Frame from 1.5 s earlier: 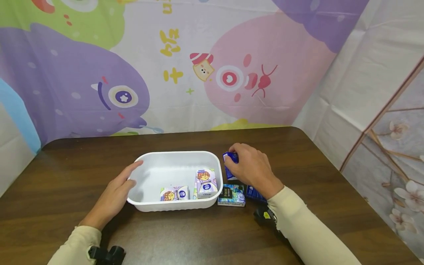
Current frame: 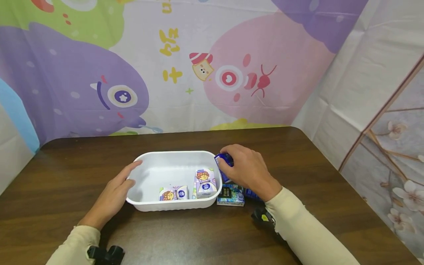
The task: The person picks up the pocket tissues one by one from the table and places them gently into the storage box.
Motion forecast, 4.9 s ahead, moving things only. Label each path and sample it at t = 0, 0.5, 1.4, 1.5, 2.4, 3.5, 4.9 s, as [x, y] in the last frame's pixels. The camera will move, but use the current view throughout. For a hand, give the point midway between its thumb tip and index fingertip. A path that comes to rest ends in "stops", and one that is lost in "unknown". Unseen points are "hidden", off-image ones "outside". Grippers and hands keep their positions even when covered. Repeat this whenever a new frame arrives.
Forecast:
dark blue pocket tissue pack: [225, 166] [222, 167] [216, 169] [215, 170] [205, 173] [194, 178] [183, 183]
right hand: [218, 156] [214, 156] [208, 160] [207, 161] [200, 167] [188, 179] [181, 187]

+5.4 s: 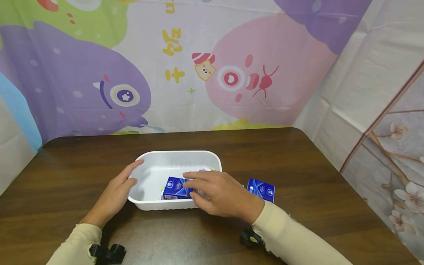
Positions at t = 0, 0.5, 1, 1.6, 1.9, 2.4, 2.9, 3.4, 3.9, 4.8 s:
teal and black patterned pocket tissue pack: [232, 197] [232, 197] [232, 197] [232, 197] [232, 197] [232, 197] [232, 197] [229, 194] [229, 188] [231, 178]
right hand: [186, 188] [197, 179] [209, 171] [217, 169] [219, 170] [229, 171] [224, 189] [219, 191] [223, 189] [222, 176]

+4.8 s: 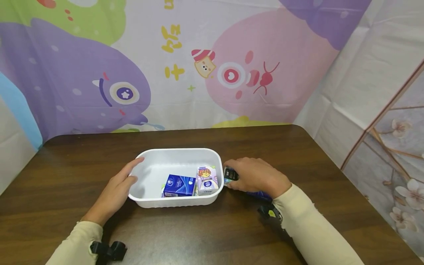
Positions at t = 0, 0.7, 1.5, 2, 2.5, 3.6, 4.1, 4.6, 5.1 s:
teal and black patterned pocket tissue pack: [231, 175] [232, 164] [232, 157] [230, 158] [228, 158] [223, 157] [214, 156] [205, 155] [195, 154]
right hand: [223, 174] [225, 160] [226, 151] [221, 150] [221, 149] [215, 150] [206, 149] [199, 147] [190, 150]

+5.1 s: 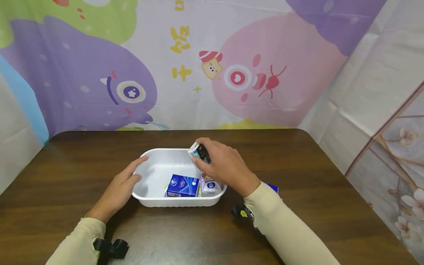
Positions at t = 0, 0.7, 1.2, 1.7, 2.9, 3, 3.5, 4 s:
teal and black patterned pocket tissue pack: [200, 155] [193, 158] [190, 160] [189, 165] [187, 171] stops
right hand: [194, 150] [188, 156] [187, 157] [187, 162] [189, 165] [190, 164] stops

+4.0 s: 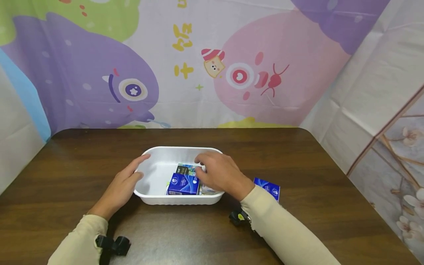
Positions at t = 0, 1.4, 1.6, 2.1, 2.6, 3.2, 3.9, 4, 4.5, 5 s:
dark blue pocket tissue pack: [267, 188] [267, 188] [267, 188] [267, 188] [267, 188] [263, 192] [261, 190] [260, 190] [257, 188] [249, 182]
right hand: [195, 164] [220, 156] [225, 161] [235, 174] [244, 180] [243, 177] [244, 177] [243, 176] [242, 177] [238, 172]

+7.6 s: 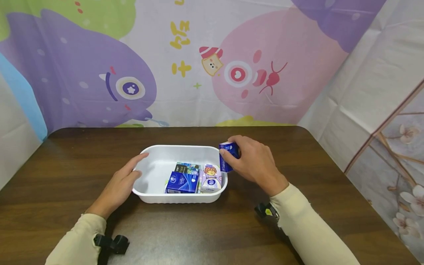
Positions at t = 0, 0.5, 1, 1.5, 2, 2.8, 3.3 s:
dark blue pocket tissue pack: [229, 157] [221, 154] [209, 156] [202, 155] [197, 157] [190, 165] [190, 165]
right hand: [223, 147] [216, 147] [206, 152] [197, 152] [190, 154] [189, 164] [198, 159]

